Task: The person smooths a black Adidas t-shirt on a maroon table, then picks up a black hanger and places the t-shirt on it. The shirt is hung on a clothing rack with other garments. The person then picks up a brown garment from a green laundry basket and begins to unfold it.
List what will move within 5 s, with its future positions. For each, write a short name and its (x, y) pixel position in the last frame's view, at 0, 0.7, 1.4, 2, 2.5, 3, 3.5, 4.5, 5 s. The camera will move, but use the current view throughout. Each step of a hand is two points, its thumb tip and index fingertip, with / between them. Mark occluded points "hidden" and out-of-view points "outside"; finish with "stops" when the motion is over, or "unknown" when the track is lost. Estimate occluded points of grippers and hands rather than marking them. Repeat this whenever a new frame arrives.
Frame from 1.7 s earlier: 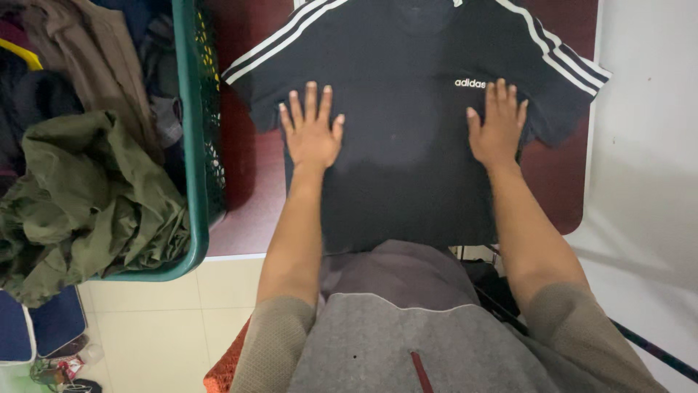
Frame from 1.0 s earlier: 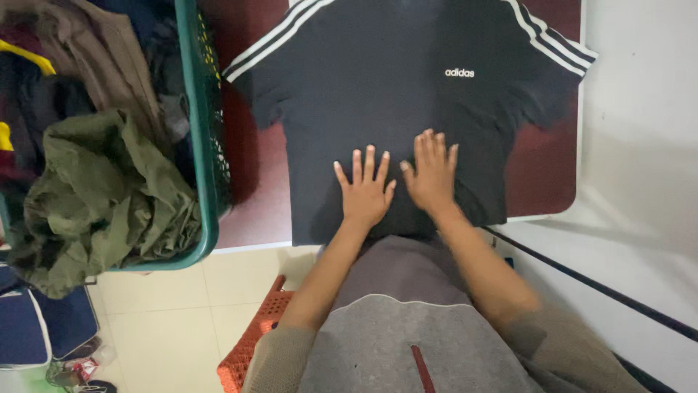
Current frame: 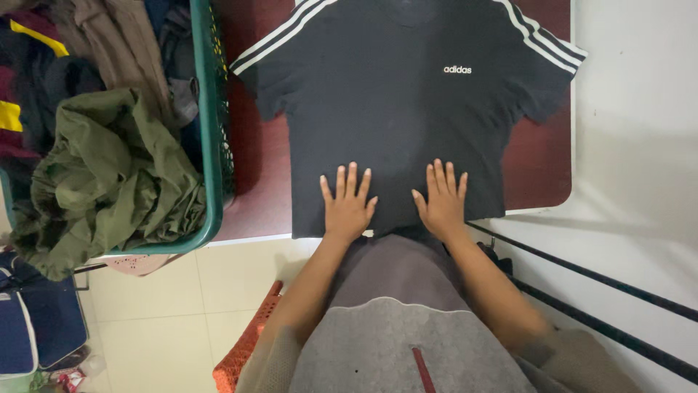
left hand: (375, 199)/(367, 170) (355, 125)/(341, 96) (371, 54)/(364, 21) (275, 59)/(261, 33) (367, 107)/(359, 74) (343, 158)/(330, 131) (399, 106)/(391, 75) (508, 13)/outside (469, 19)/outside
right hand: (415, 192)/(432, 166) (448, 114)/(469, 87) (404, 56)/(417, 22) (524, 45)/(550, 23) (429, 103)/(443, 74) (475, 117)/(494, 94) (546, 52)/(557, 35) (549, 34)/(580, 6) (584, 59)/(608, 41)

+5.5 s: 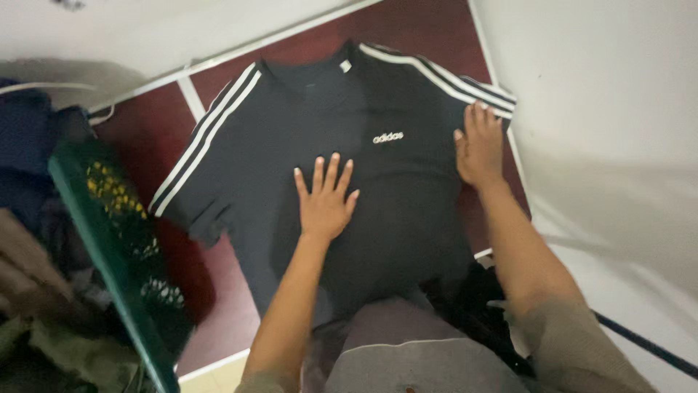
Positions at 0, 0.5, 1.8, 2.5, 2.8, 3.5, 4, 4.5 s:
left hand: (356, 193)/(348, 161) (270, 221)/(252, 196) (331, 275)/(316, 249) (260, 309)/(232, 291) (326, 303)/(306, 278) (285, 309)/(267, 290) (209, 195)/(191, 183) (181, 151)/(173, 153)
right hand: (458, 133)/(471, 107) (413, 150)/(422, 123) (366, 257)/(376, 227) (430, 238)/(454, 216) (371, 279)/(376, 249) (425, 252)/(433, 236) (428, 142)/(434, 133) (412, 88)/(423, 81)

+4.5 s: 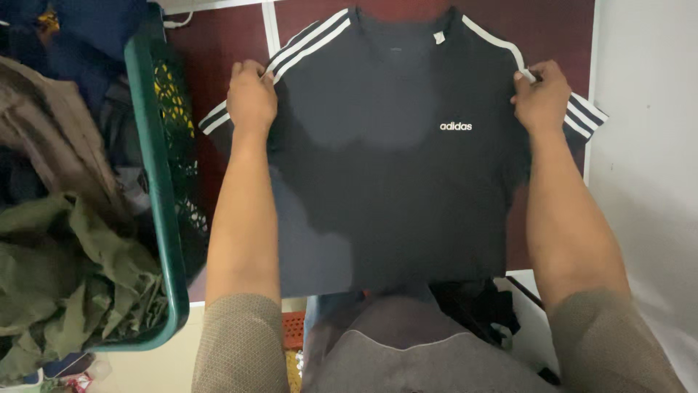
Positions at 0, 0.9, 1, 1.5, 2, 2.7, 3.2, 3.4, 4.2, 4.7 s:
black Adidas t-shirt with white stripes: (395, 159) (403, 119) (405, 116) (403, 94) (399, 112) (397, 153) (403, 181) (403, 191) (399, 194) (392, 204)
left hand: (269, 73)/(260, 73) outside outside outside (326, 94)/(310, 70) (304, 234)/(291, 209) (299, 274)/(284, 272) (290, 277)/(280, 275) (272, 295)/(268, 288) (326, 297)/(314, 276)
right hand: (518, 75)/(532, 71) (543, 7)/outside outside outside (506, 68)/(518, 56) (520, 216)/(525, 222) (500, 271)/(510, 275) (514, 279)/(520, 283) (536, 286)/(532, 288) (444, 278)/(449, 271)

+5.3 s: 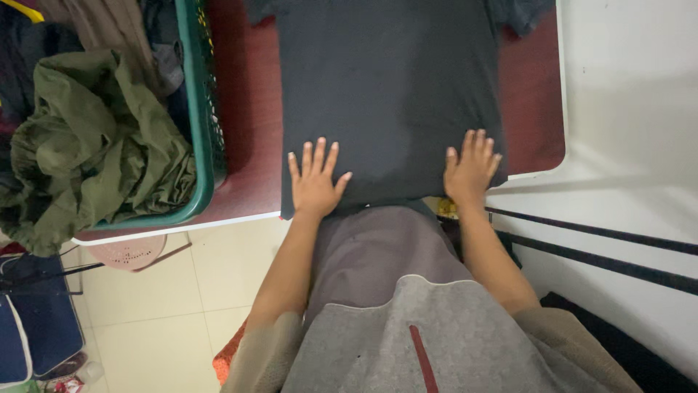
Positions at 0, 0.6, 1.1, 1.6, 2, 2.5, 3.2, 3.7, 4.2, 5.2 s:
left hand: (348, 175)/(334, 144) (327, 195)/(318, 177) (329, 197)/(323, 195) (330, 199)/(323, 197) (334, 201)/(324, 202) (411, 167)/(408, 130) (390, 166)/(393, 138) (324, 183)/(308, 158) (379, 182)/(378, 152) (395, 114)/(392, 83)
right hand: (452, 151)/(473, 132) (501, 154)/(504, 154) (488, 151)/(498, 147) (422, 186)/(428, 186) (425, 184)/(432, 187) (423, 126)/(421, 108) (406, 146)/(414, 121) (460, 152)/(484, 136) (388, 170)/(395, 143) (411, 112)/(422, 85)

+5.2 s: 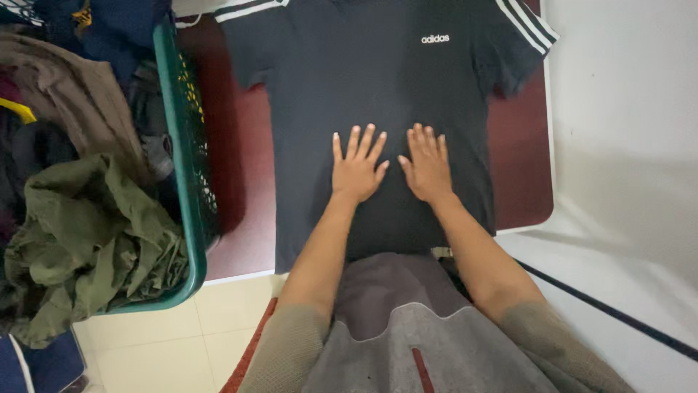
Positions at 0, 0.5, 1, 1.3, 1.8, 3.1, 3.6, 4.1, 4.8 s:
black Adidas t-shirt with white stripes: (380, 98) (380, 98) (380, 98) (380, 98) (380, 98) (380, 98) (380, 98) (381, 111) (383, 128)
left hand: (387, 163)/(383, 132) (343, 137)/(328, 110) (332, 109)/(320, 77) (319, 113)/(310, 84) (323, 127)/(310, 100) (356, 229)/(347, 203) (319, 249)/(307, 220) (289, 244)/(267, 235) (291, 276)/(284, 277)
right hand: (403, 159)/(414, 131) (426, 132)/(445, 106) (428, 98)/(445, 68) (423, 101)/(441, 73) (429, 114)/(446, 87) (399, 205)/(411, 182) (431, 217)/(448, 194) (470, 217)/(484, 209) (478, 242)/(486, 240)

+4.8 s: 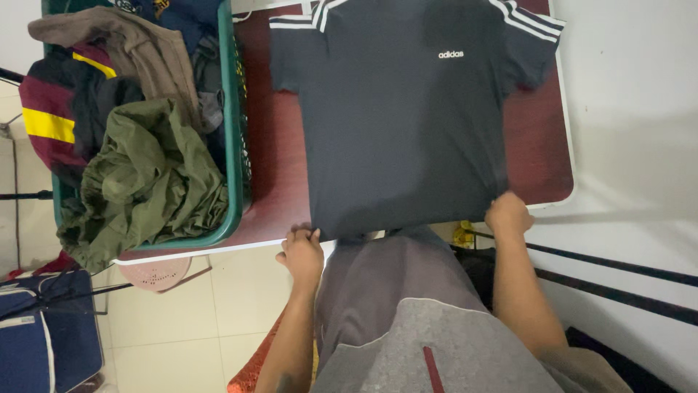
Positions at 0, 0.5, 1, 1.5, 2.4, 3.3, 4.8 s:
black Adidas t-shirt with white stripes: (402, 105) (404, 120) (404, 119) (405, 122) (405, 122) (395, 124) (396, 121)
left hand: (317, 233)/(310, 236) (325, 217)/(314, 218) (326, 187)/(320, 188) (313, 158)/(308, 165) (287, 85)/(263, 70) (276, 76)/(270, 72) (270, 109)/(260, 110)
right hand: (493, 206)/(502, 205) (485, 189)/(504, 183) (485, 181)/(493, 184) (524, 131)/(537, 136) (515, 46)/(547, 33) (552, 43)/(563, 40) (555, 58)/(558, 65)

